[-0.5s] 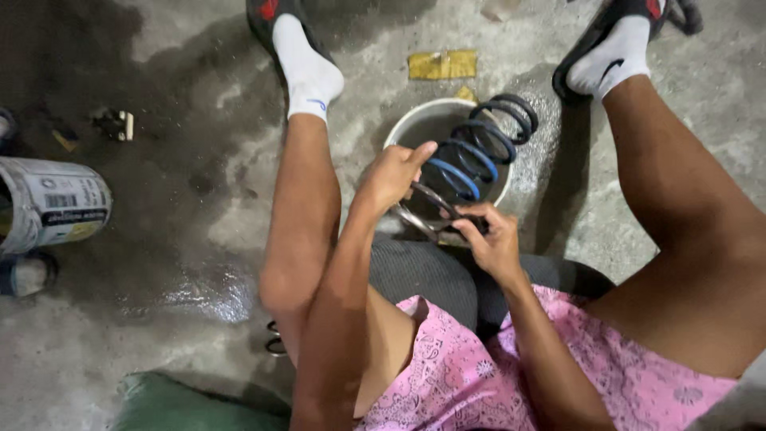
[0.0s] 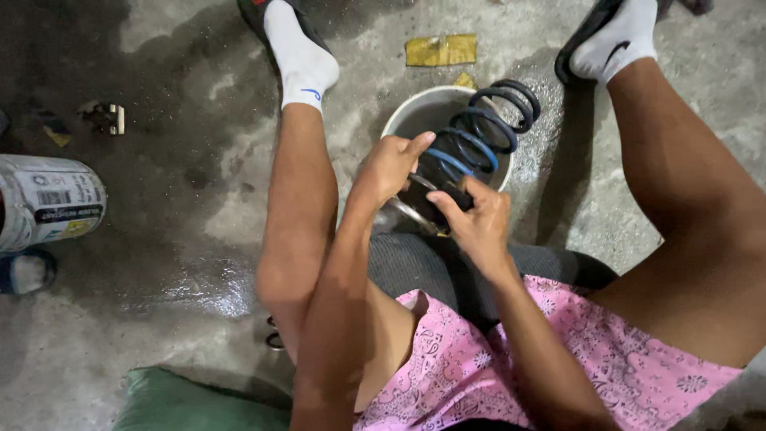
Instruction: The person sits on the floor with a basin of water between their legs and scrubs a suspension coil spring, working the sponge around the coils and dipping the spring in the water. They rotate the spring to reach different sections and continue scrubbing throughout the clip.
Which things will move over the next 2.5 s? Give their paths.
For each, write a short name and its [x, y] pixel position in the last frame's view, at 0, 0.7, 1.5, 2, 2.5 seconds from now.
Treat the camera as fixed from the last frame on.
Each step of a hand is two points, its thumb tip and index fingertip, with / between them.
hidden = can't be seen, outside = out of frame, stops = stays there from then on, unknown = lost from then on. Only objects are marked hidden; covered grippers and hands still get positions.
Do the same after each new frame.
small dark scrubbing sponge: [460, 198] [524, 192] [525, 187] [515, 193] [508, 190]
left hand: [431, 135]/[409, 174] [435, 133]/[411, 170] [427, 112]/[429, 144] [412, 115]/[422, 133] [460, 176]/[450, 188]
right hand: [438, 199]/[462, 210] [514, 187]/[520, 181] [533, 185]/[530, 178] [519, 192]/[516, 185] [513, 190]/[512, 180]

